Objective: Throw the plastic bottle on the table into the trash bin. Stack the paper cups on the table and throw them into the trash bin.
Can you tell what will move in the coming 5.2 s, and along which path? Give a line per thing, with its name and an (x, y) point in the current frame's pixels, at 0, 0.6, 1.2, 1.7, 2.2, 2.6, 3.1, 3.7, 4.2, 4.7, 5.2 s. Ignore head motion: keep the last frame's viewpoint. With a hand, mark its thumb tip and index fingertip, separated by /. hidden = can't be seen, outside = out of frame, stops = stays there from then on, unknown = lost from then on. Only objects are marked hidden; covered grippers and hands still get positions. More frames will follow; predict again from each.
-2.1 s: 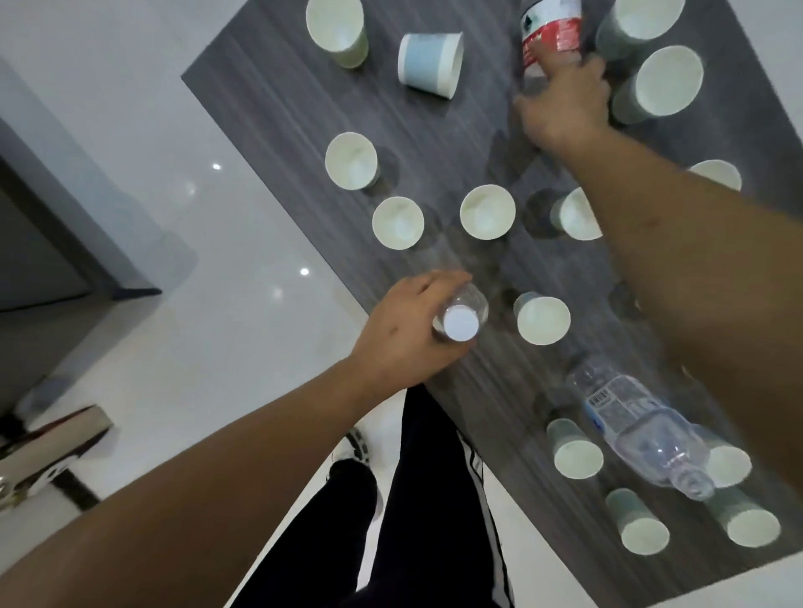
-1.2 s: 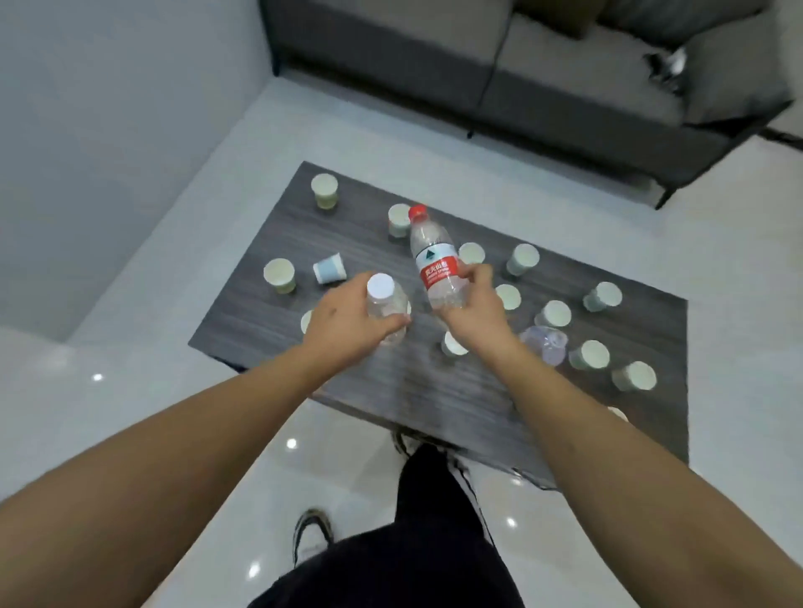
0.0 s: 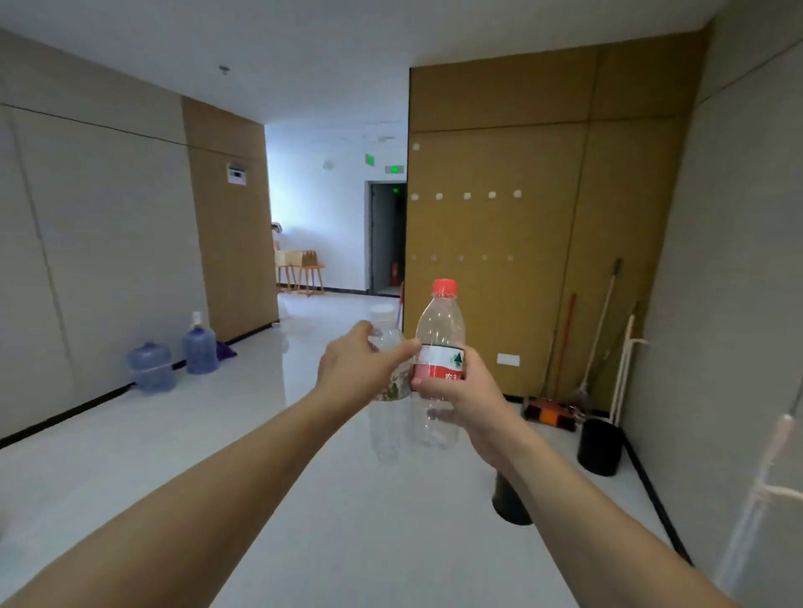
small clear bottle with white cap: (388, 380) (550, 303) (555, 274) (524, 319) (505, 400) (511, 456) (517, 444) (524, 376) hidden hidden hidden
bottle with red cap and red label: (439, 362) (585, 305) (578, 284) (544, 334) (535, 419) (531, 467) (527, 454) (531, 375) hidden hidden hidden
left hand: (420, 337)/(390, 334) (574, 287)/(557, 289) (568, 266)/(555, 268) (530, 327)/(520, 326) (510, 399)/(504, 397) (516, 448)/(511, 443) (521, 439)/(511, 435) (476, 338)/(465, 330) (388, 276)/(372, 259) (248, 370)/(209, 355) outside
right hand: (411, 388)/(433, 352) (572, 305)/(587, 298) (568, 282)/(579, 278) (537, 338)/(546, 335) (531, 414)/(539, 414) (534, 460)/(534, 456) (536, 448)/(531, 445) (483, 344)/(476, 336) (395, 282)/(384, 261) (259, 373)/(226, 343) (33, 583)/outside

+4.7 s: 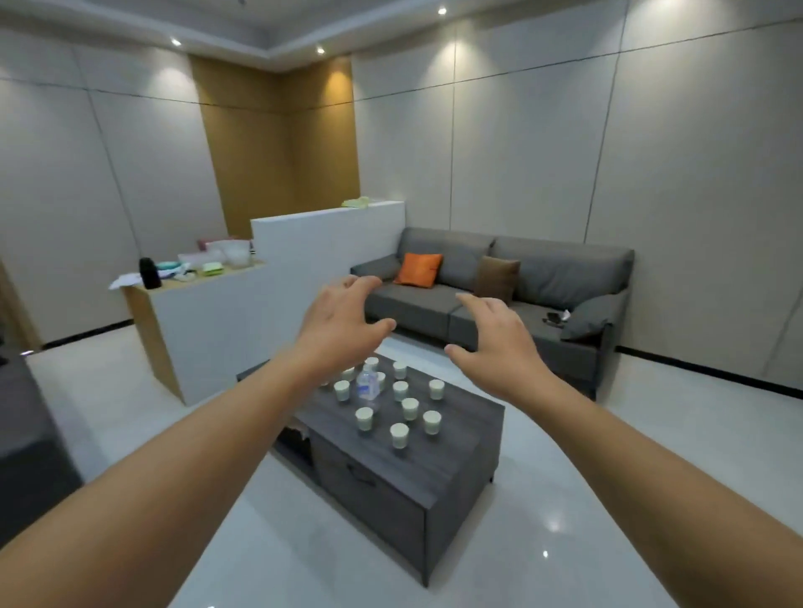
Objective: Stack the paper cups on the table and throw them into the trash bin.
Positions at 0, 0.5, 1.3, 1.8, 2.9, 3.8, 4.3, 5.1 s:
blue paper cup: (399, 435) (399, 435) (399, 435) (380, 414) (409, 398) (429, 415) (411, 390) (354, 415)
stack of paper cups: hidden hidden hidden hidden (409, 394) (428, 410) (409, 385) (352, 410)
left hand: (393, 316)/(378, 275) (330, 335)/(320, 318) (346, 392)/(342, 387) (350, 417)/(345, 415) (391, 405)/(389, 404) (390, 407)/(389, 406) (375, 408)/(374, 407) (350, 414)/(349, 408)
right hand: (448, 345)/(460, 292) (378, 360)/(382, 341) (382, 413)/(394, 409) (375, 411)/(384, 404) (404, 397)/(415, 388) (420, 411)/(431, 406) (402, 385)/(419, 379) (346, 398)/(358, 414)

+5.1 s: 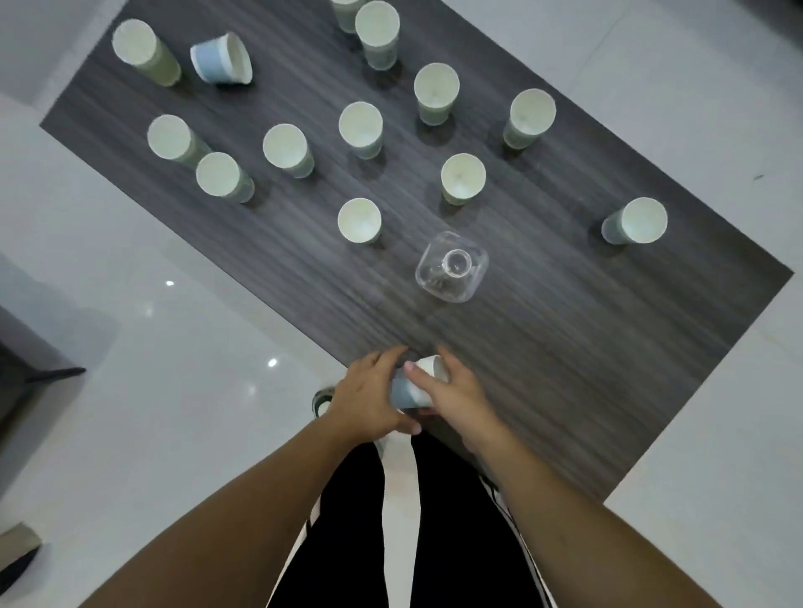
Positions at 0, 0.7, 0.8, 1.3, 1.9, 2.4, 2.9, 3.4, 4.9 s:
blue paper cup: (420, 381) (138, 266) (147, 245) (126, 152) (78, 160) (14, 115) (5, 64) hidden hidden
blue paper cup: (360, 221) (360, 221) (359, 221) (290, 158) (183, 147) (114, 68) (80, 34) (107, 40) hidden
green paper cup: (146, 51) (146, 51) (146, 51) (146, 51) (146, 51) (146, 51) (74, 58) hidden hidden
blue paper cup: (348, 13) (348, 13) (348, 13) (348, 13) (348, 13) (348, 13) (348, 13) (348, 13) outside
stack of paper cups: (418, 382) (153, 270) (160, 251) (142, 166) (96, 174) (38, 131) (29, 81) (99, 33) outside
left hand: (421, 429)/(405, 349) (178, 294)/(142, 263) (183, 271)/(152, 247) (167, 180)/(137, 161) (119, 182)/(93, 173) (59, 140)/(34, 128) (39, 100)/(29, 73) (107, 60)/(90, 20) outside
right hand: (398, 367)/(426, 348) (321, 252)/(356, 214) (326, 239)/(355, 199) (273, 169)/(282, 136) (169, 157)/(175, 117) (92, 75)/(106, 36) (33, 29)/(73, 11) (206, 35)/(241, 61) outside

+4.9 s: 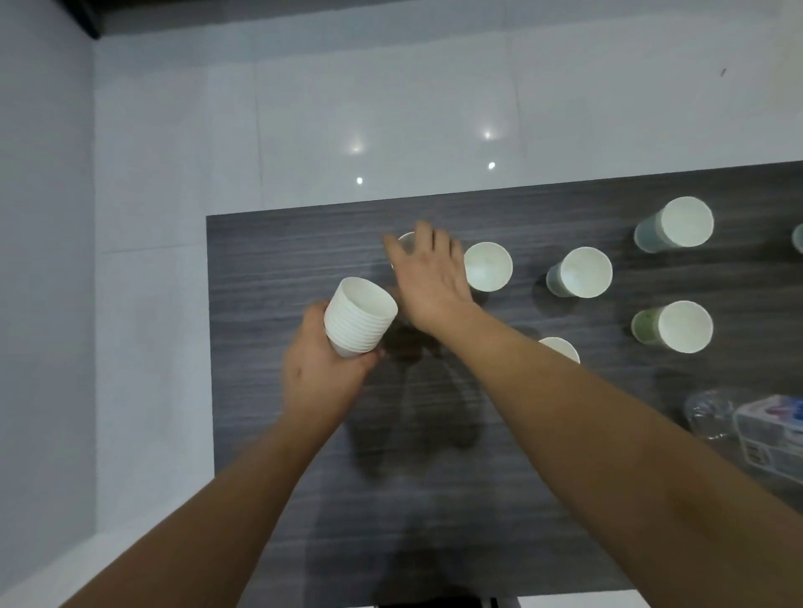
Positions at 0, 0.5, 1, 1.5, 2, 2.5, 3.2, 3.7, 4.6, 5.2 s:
large clear bottle with blue label: (753, 429) (753, 429) (753, 429) (753, 429) (753, 429) (753, 429) (753, 429) (753, 429) (769, 432) hidden
blue paper cup: (406, 247) (483, 273) (552, 366) (581, 273) (698, 315) (683, 230) (714, 231) (621, 267) hidden hidden
blue paper cup: (676, 224) (676, 224) (676, 224) (676, 224) (676, 224) (622, 233) hidden hidden hidden hidden
blue paper cup: (798, 238) (798, 238) (798, 238) (798, 238) (798, 238) (798, 238) (798, 238) (716, 223) hidden hidden
stack of paper cups: (359, 317) (371, 334) (455, 374) (502, 350) (600, 323) (565, 309) (719, 231) (624, 267) (764, 386) hidden
left hand: (380, 351)/(345, 313) (390, 368)/(356, 324) (465, 413)/(442, 362) (511, 389)/(493, 336) (609, 361)/(589, 308) (576, 345)/(549, 295) (708, 289)/(689, 232) (619, 316)/(597, 262) (728, 453)/(720, 375) unknown
right hand: (405, 282)/(396, 236) (466, 299)/(477, 243) (524, 387)/(563, 329) (565, 297)/(596, 231) (670, 322)/(744, 275) (664, 232)/(738, 185) outside (788, 222)/(783, 211) outside unknown

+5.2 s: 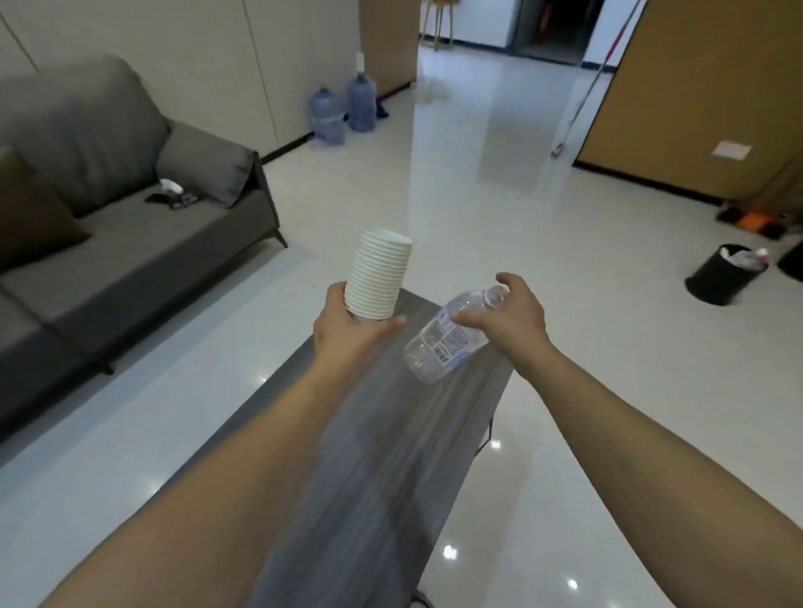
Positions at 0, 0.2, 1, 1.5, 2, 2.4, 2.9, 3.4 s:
large clear bottle with blue label: (452, 336) (597, 283) outside outside outside outside outside (783, 231)
stack of paper cups: (376, 278) (528, 212) outside outside outside outside (781, 181) (761, 221)
left hand: (404, 318)/(363, 289) (564, 247)/(509, 220) outside outside outside outside/(802, 142) (791, 185)/(775, 176) (769, 227)/(758, 217)
right hand: (453, 313)/(494, 275) (600, 242)/(652, 211) outside outside outside outside outside (783, 231)/(791, 237)

